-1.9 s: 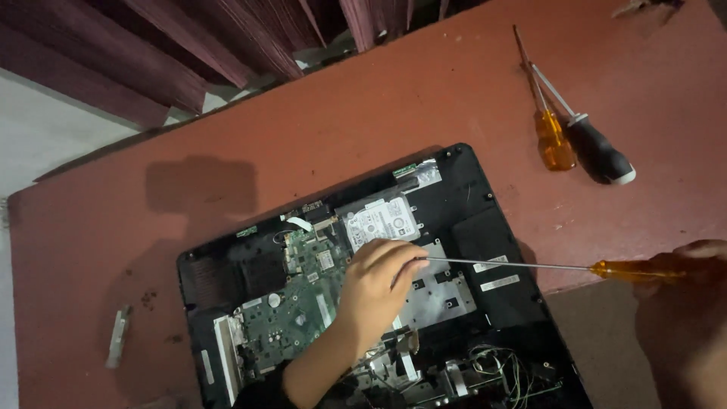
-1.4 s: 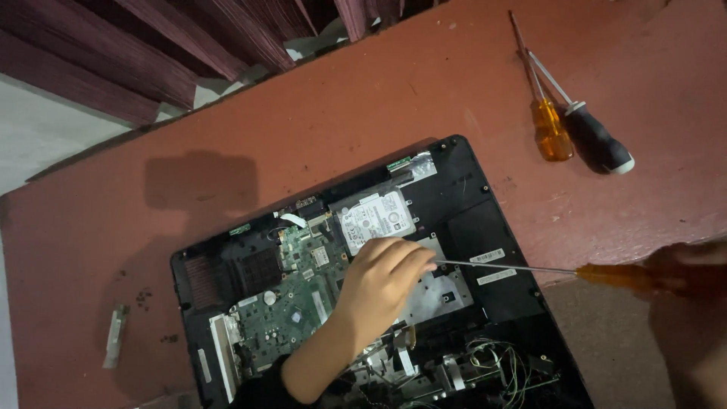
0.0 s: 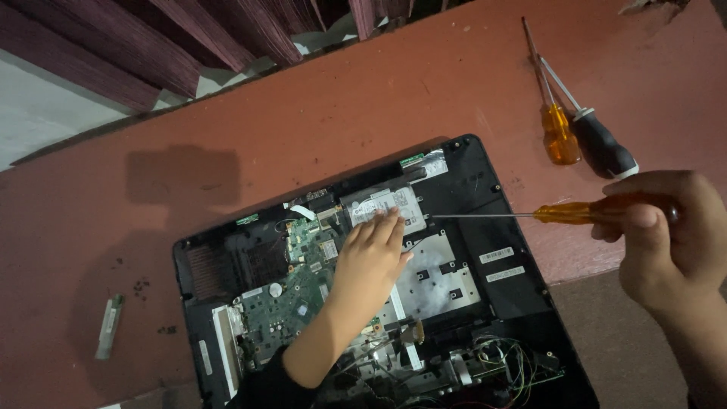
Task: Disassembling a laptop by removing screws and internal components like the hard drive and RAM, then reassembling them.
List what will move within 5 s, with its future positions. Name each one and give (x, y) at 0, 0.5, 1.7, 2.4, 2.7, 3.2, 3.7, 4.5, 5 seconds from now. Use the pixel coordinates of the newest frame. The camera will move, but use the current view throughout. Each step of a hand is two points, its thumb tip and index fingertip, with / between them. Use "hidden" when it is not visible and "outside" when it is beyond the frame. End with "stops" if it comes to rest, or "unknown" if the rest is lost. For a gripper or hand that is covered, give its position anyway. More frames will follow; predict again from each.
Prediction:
long screwdriver with orange handle: (550, 214) (537, 211) (555, 225) (562, 227) (558, 228) (555, 230) (584, 217) (539, 180) (521, 172)
left hand: (410, 254)/(400, 219) (409, 255)/(400, 219) (410, 240)/(409, 234) (415, 248)/(413, 246) (415, 248)/(412, 246) (413, 246)/(414, 242) (418, 247)/(424, 245) (396, 226)/(405, 213) (398, 228)/(406, 212)
right hand: (632, 206)/(615, 187) (612, 202)/(599, 183) (691, 203)/(636, 182) (702, 213)/(637, 193) (701, 211)/(640, 185) (693, 209)/(640, 187) (486, 233)/(476, 231) (464, 199)/(462, 208) (455, 196)/(453, 204)

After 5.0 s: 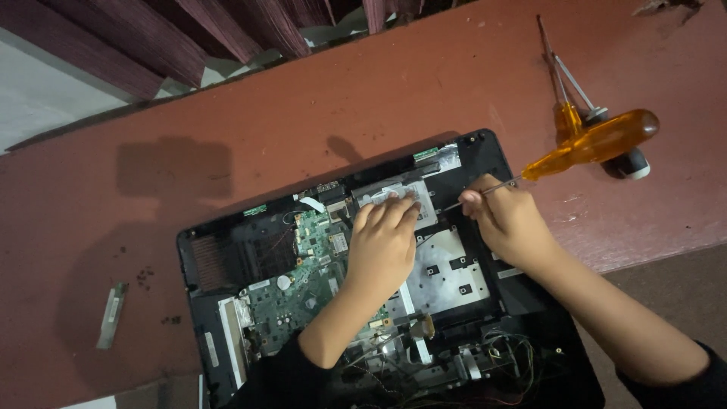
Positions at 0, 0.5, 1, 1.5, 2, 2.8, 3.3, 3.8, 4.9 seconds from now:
long screwdriver with orange handle: (537, 169) (507, 177) (503, 168) (539, 160) (557, 161) (574, 171) (565, 172) (556, 169) (531, 182)
left hand: (411, 223)/(419, 207) (409, 222)/(417, 209) (410, 223)/(418, 210) (422, 227)/(417, 208) (419, 223)/(420, 219) (429, 222)/(422, 220) (423, 221)/(421, 224) (423, 223)/(422, 224) (433, 223)/(424, 211)
right hand: (470, 193)/(466, 200) (456, 203)/(450, 203) (452, 201)/(453, 199) (455, 202)/(454, 205) (463, 196)/(456, 206) (470, 197)/(463, 207) (463, 197)/(458, 207) (461, 198)/(454, 208) (465, 200)/(467, 202)

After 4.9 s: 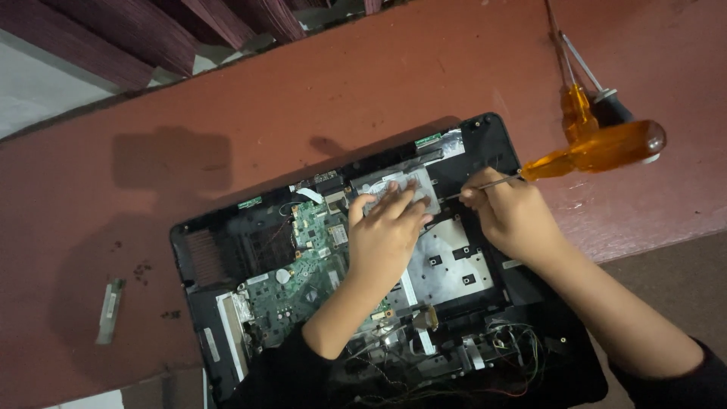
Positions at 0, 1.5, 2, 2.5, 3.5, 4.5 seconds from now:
long screwdriver with orange handle: (536, 169) (454, 191) (444, 173) (445, 196) (472, 197) (477, 181)
left hand: (434, 214)/(425, 202) (424, 203)/(429, 204) (430, 199)/(431, 202) (430, 203)/(434, 203) (434, 204)/(446, 205) (441, 195)/(454, 198)
right hand: (467, 189)/(470, 192) (468, 198)/(456, 200) (444, 197)/(452, 194) (448, 203)/(455, 197) (449, 205)/(459, 195) (540, 175)/(509, 161)

